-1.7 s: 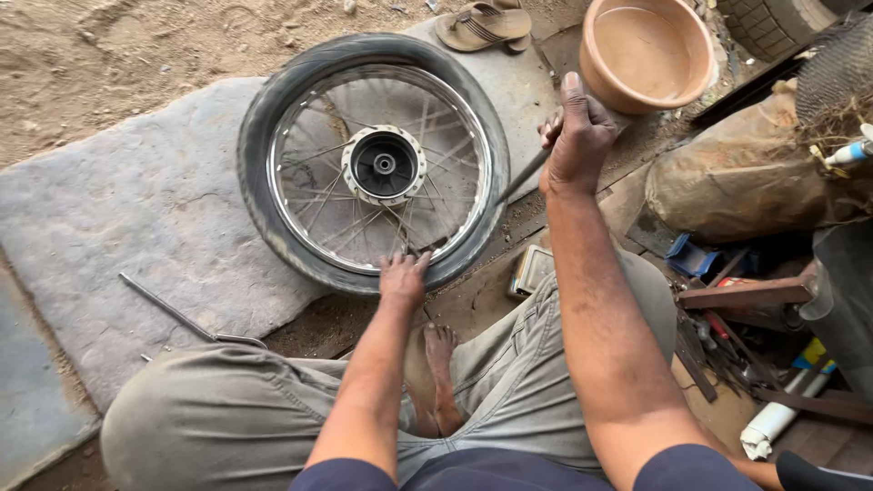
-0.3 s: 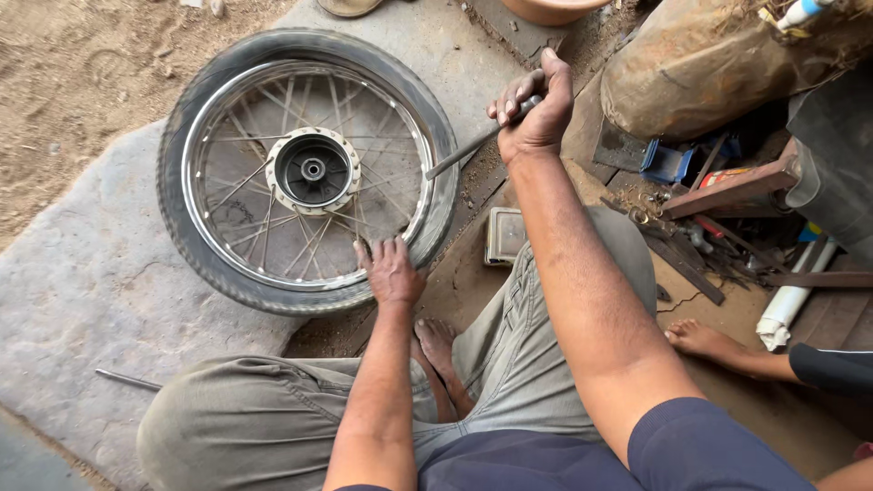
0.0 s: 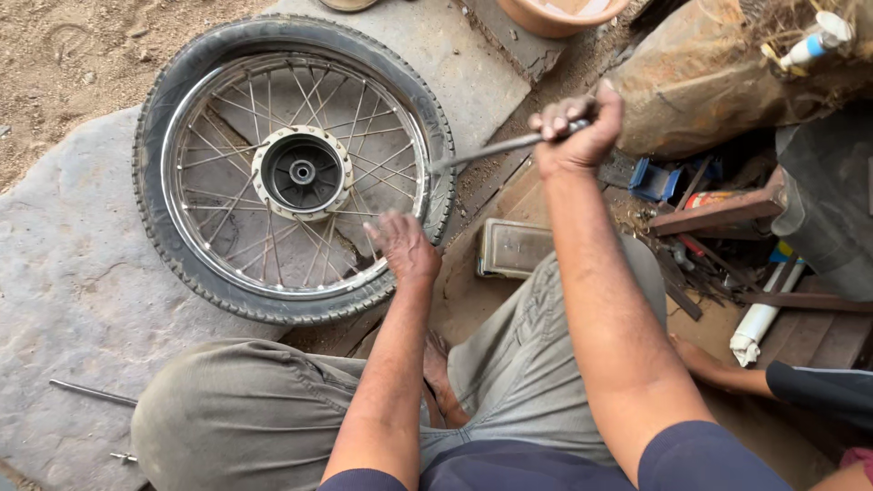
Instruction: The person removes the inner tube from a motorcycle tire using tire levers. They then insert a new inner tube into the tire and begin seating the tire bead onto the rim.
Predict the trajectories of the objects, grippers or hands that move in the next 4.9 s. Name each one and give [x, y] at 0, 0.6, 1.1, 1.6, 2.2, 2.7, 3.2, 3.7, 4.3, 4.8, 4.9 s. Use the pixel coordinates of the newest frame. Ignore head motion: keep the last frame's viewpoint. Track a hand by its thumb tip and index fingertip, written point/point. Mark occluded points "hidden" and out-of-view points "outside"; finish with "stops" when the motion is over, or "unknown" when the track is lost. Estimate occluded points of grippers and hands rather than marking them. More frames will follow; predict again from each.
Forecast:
spoked motorcycle wheel with tire: [297, 172] [297, 180] [302, 179] [318, 178] [301, 164] [302, 181] [293, 174] [301, 185] [311, 168] [297, 174] [298, 180]
flat-tipped steel tire lever: [510, 145] [517, 161] [411, 146] [407, 225] [505, 151] [516, 168] [369, 231] [404, 220] [428, 249] [498, 154] [504, 157]
left hand: [432, 245]/[405, 213] [450, 202]/[419, 211] [451, 214]/[422, 212] [425, 272]/[403, 253] [433, 224]/[412, 195] [449, 210]/[418, 211] [431, 262]/[392, 245] [420, 266]/[395, 237] [405, 259]/[400, 234] [440, 220]/[411, 216] [441, 218]/[410, 214]
right hand: [607, 79]/[582, 116] [612, 119]/[595, 132] [390, 151]/[390, 170] [356, 295]/[368, 289] [581, 110]/[574, 134] [601, 129]/[586, 140] [307, 287]/[323, 287] [373, 290]/[389, 285] [411, 331]/[420, 322] [569, 102]/[557, 120] [590, 109]/[573, 126]

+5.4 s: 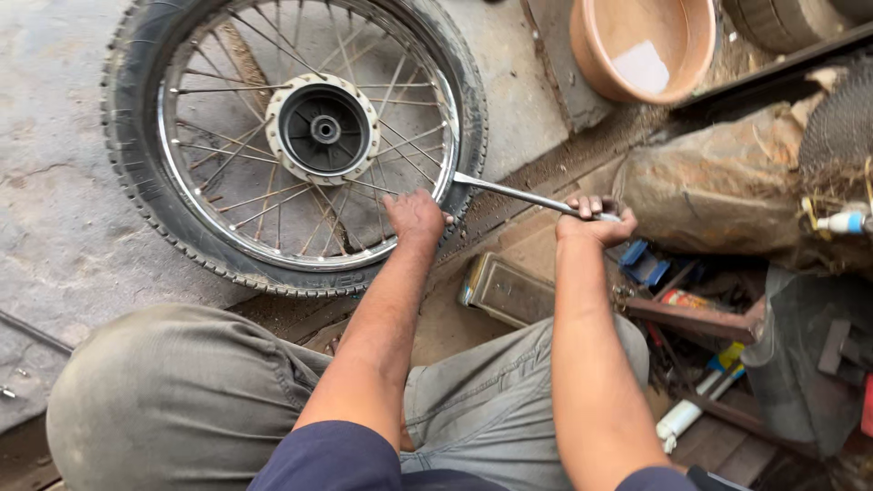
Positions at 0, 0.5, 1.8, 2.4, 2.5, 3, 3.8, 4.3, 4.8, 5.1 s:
spoked motorcycle wheel with tire: [311, 130] [316, 138] [303, 149] [310, 149] [309, 147] [332, 153] [312, 142] [294, 155] [267, 156] [314, 145]
flat-tipped steel tire lever: [537, 199] [392, 237] [539, 200] [538, 202] [544, 189] [405, 241] [546, 211] [527, 216] [347, 219] [391, 252]
left hand: [448, 218]/[420, 200] [395, 262]/[370, 256] [444, 231]/[416, 222] [448, 235]/[420, 226] [448, 236]/[419, 225] [406, 276]/[383, 259] [447, 242]/[417, 227] [441, 238]/[408, 232] [431, 253]/[405, 223] [395, 273]/[395, 239]
right hand: [633, 202]/[615, 197] [310, 303]/[320, 295] [642, 208]/[617, 205] [635, 204]/[611, 202] [638, 173]/[613, 180] [321, 302]/[337, 293] [646, 198]/[630, 210] [624, 212]/[608, 219] [269, 249]/[284, 247] [318, 324]/[329, 313]

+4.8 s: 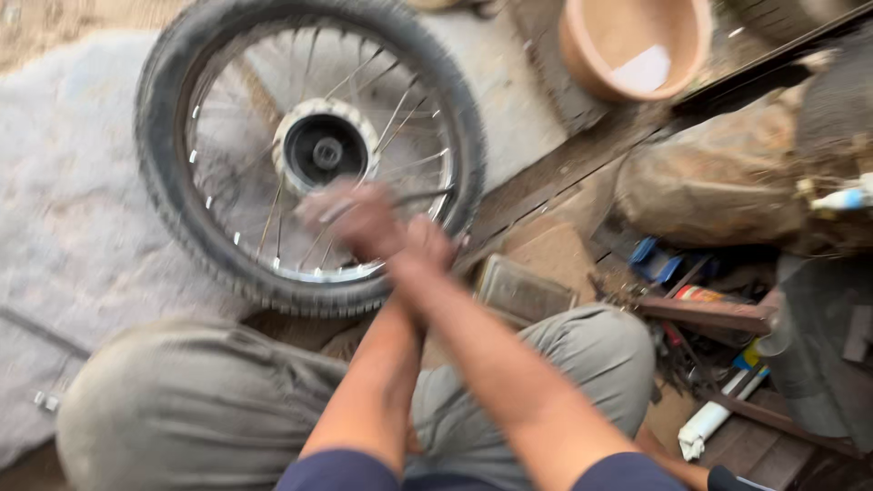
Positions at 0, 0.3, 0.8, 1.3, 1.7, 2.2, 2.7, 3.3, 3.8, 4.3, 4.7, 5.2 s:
spoked motorcycle wheel with tire: [318, 151] [358, 142] [354, 147] [347, 156] [346, 159] [356, 146] [362, 132] [355, 129] [353, 126] [364, 124] [375, 138] [340, 126]
flat-tipped steel tire lever: [389, 203] [424, 241] [564, 199] [562, 227] [554, 227] [399, 236] [504, 123] [564, 165] [632, 200] hidden hidden hidden
left hand: [460, 248]/[437, 220] [425, 266]/[428, 232] [479, 251]/[446, 209] [482, 245]/[445, 222] [478, 245]/[441, 220] [454, 266]/[444, 242] [434, 267]/[432, 250] [429, 270]/[428, 251] [438, 274]/[427, 246] [440, 274]/[422, 247] [415, 268]/[387, 239] [412, 179]/[400, 161]
right hand: [320, 224]/[331, 226] [354, 302]/[364, 294] [646, 174]/[626, 195] [669, 214]/[649, 223] [657, 211]/[629, 219] [356, 248]/[355, 247] [487, 113]/[504, 139] [575, 117]/[573, 130] [599, 170]/[612, 176] [569, 256]/[574, 262] [552, 291]/[556, 294] [551, 360]/[554, 364]

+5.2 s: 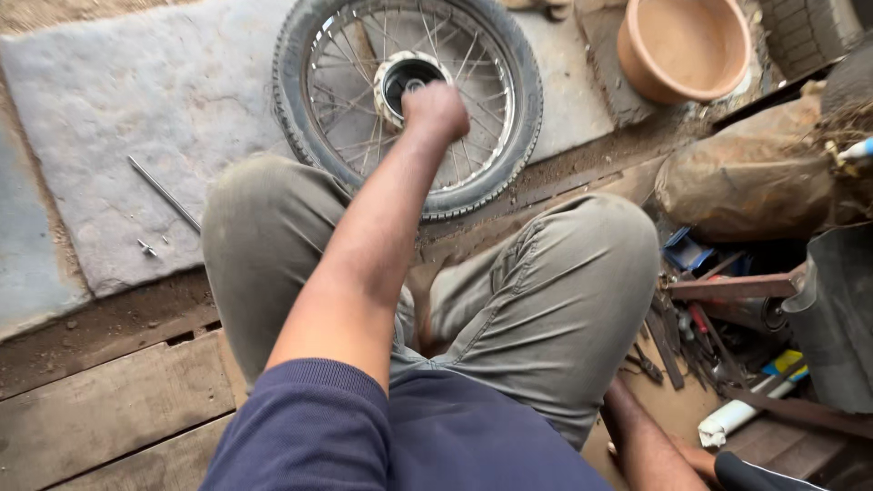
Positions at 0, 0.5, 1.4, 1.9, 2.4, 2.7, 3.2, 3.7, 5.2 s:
spoked motorcycle wheel with tire: [408, 93] [408, 93] [388, 90] [405, 96] [436, 73] [457, 87] [447, 95] [440, 91] [430, 88]
left hand: [453, 120]/[446, 110] [364, 85]/[355, 79] [299, 22]/[280, 32] [402, 23]/[377, 18] outside [394, 50]/[352, 13] [360, 64]/[334, 43] [350, 60]/[330, 40] [346, 41]/[330, 23]
right hand: [553, 330]/[556, 339] [540, 273]/[543, 282] [594, 188]/[587, 195] [746, 36]/[734, 45] [480, 65]/[483, 56] [433, 78]/[436, 75] [385, 56]/[382, 68] [376, 33]/[373, 39] [360, 61]/[351, 65]

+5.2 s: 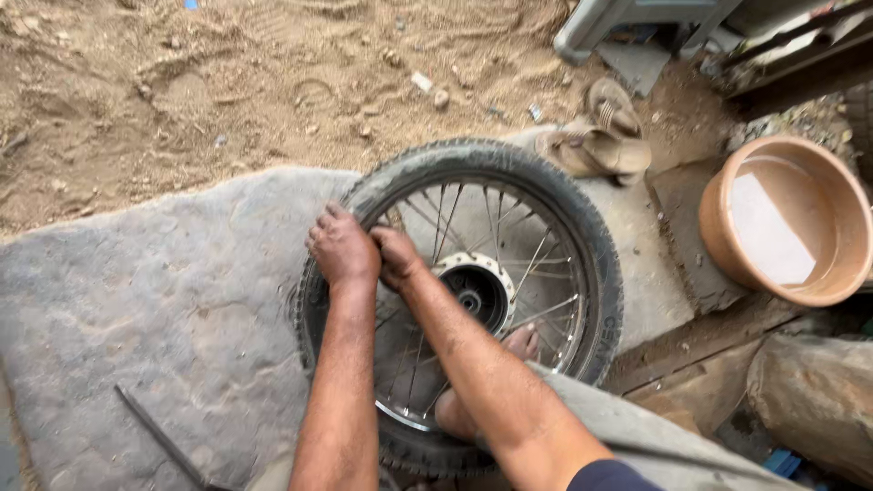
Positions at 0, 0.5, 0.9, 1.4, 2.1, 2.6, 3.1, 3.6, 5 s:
right hand: [367, 233]/[356, 235] [366, 231]/[357, 228] [376, 228]/[366, 230] [372, 227]/[361, 228] [382, 221]/[373, 223] [383, 232]/[378, 233] [381, 234]/[377, 221] [374, 231]/[374, 233] [376, 232]/[376, 236]

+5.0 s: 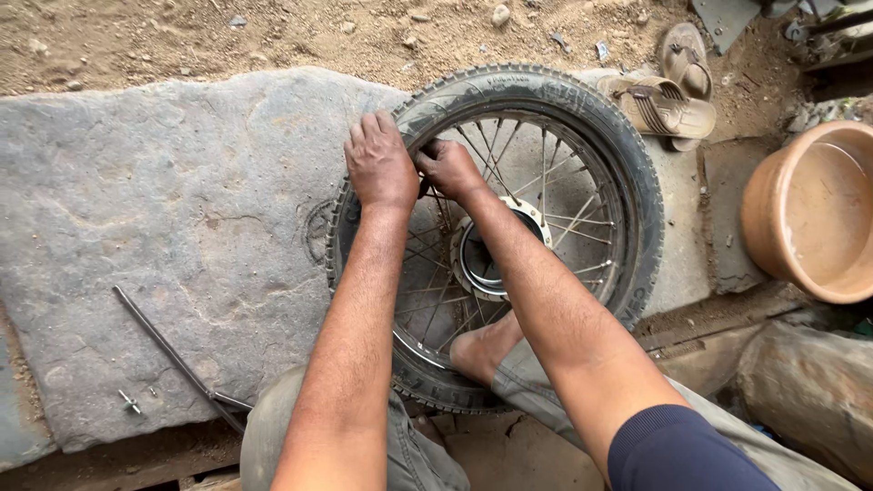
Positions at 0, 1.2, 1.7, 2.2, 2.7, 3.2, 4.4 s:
black rubber inner tube: hidden hidden [407, 177] [406, 187] [404, 183] [422, 166] [419, 168]
left hand: [379, 151]/[376, 119] [394, 163]/[370, 121] [395, 164]/[395, 156] [392, 166]/[396, 160] [393, 170]/[398, 170] [404, 166]/[411, 167] [410, 175]/[416, 175]
right hand: [411, 151]/[408, 156] [420, 154]/[420, 156] [406, 155]/[410, 160] [406, 160]/[410, 164] [411, 159]/[418, 169] [418, 150]/[425, 145] [421, 150]/[416, 146]

